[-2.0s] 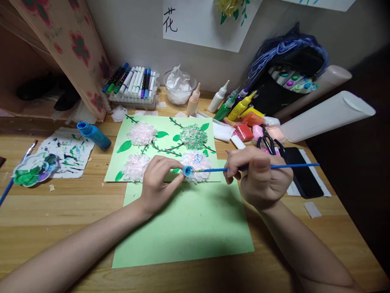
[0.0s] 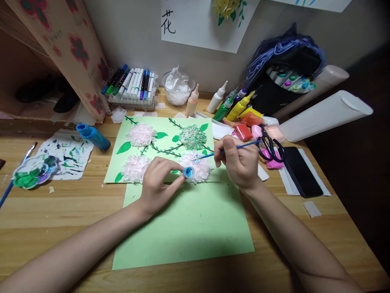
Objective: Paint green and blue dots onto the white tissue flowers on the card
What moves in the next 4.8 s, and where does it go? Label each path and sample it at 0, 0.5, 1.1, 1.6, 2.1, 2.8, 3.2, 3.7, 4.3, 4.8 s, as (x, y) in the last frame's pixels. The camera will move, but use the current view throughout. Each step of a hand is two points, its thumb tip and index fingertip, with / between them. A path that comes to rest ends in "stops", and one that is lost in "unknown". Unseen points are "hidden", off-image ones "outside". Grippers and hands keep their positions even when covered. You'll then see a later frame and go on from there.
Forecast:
thin blue paintbrush: (228, 150) (228, 151) (229, 149) (223, 150) (226, 149) (237, 159) (246, 169) (301, 147) (226, 147) (227, 146)

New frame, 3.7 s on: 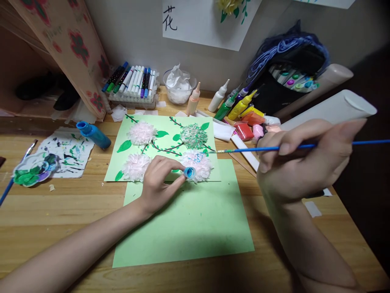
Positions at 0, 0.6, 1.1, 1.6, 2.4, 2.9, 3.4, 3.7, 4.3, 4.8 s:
thin blue paintbrush: (305, 146) (227, 146) (228, 145) (225, 147) (229, 145) (230, 144) (230, 145) (230, 145) (250, 170) (253, 162)
right hand: (337, 116)/(275, 155) (230, 131)/(218, 154) (236, 129)/(221, 151) (228, 134)/(216, 154) (232, 129)/(219, 152) (232, 128)/(221, 151) (234, 127)/(222, 151) (233, 127)/(221, 151) (258, 160)/(228, 185) (271, 143)/(235, 174)

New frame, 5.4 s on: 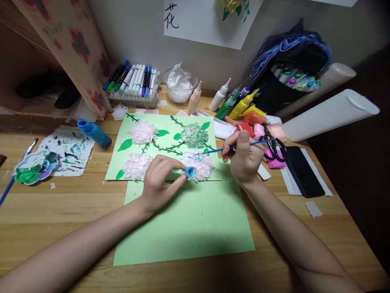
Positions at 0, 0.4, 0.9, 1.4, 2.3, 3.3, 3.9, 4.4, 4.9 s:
thin blue paintbrush: (234, 147) (231, 148) (231, 148) (233, 147) (232, 149) (249, 122) (327, 194) (335, 195) (251, 188)
right hand: (243, 130)/(223, 153) (238, 131)/(221, 154) (239, 131)/(221, 155) (240, 131)/(223, 154) (234, 135)/(221, 156) (259, 117)/(246, 125) (331, 192)/(269, 192) (342, 188)/(287, 193) (247, 188)/(231, 192)

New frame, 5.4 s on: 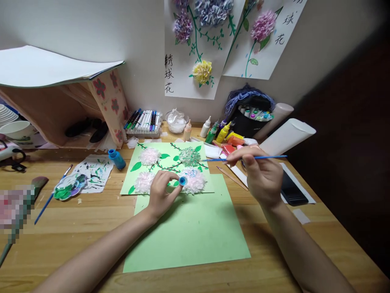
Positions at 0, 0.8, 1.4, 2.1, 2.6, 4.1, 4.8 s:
thin blue paintbrush: (243, 159) (212, 162) (216, 163) (216, 168) (213, 168) (215, 168) (221, 187)
right hand: (239, 155)/(227, 161) (220, 154)/(215, 159) (222, 156)/(218, 162) (219, 165)/(213, 168) (215, 166)/(210, 168) (224, 166)/(218, 169) (229, 187)/(221, 188)

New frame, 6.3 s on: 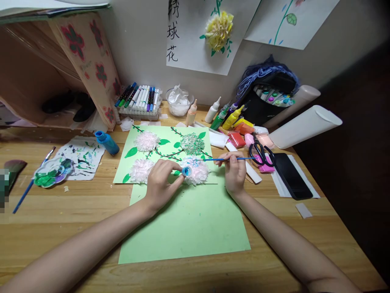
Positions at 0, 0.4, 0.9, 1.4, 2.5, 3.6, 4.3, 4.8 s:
thin blue paintbrush: (224, 160) (223, 159) (226, 162) (223, 163) (222, 164) (226, 165) (230, 181) (221, 177)
right hand: (232, 155)/(226, 159) (232, 155)/(225, 158) (234, 160)/(226, 161) (225, 162)/(217, 162) (224, 162)/(217, 163) (229, 163)/(223, 166) (239, 180)/(231, 184) (227, 176)/(218, 179)

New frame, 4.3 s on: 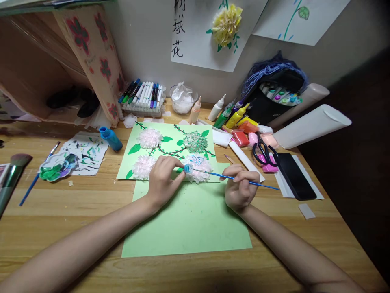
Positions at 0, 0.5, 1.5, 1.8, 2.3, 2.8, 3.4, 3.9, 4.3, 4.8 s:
thin blue paintbrush: (234, 179) (225, 175) (223, 165) (226, 171) (240, 164) (225, 158) (227, 159) (228, 161) (234, 159) (240, 163)
right hand: (243, 179)/(235, 182) (231, 174)/(222, 177) (233, 162)/(224, 166) (236, 168)/(226, 171) (253, 161)/(243, 164) (236, 153)/(224, 157) (232, 156)/(221, 160) (237, 157)/(224, 160) (243, 156)/(230, 158) (240, 160)/(223, 167)

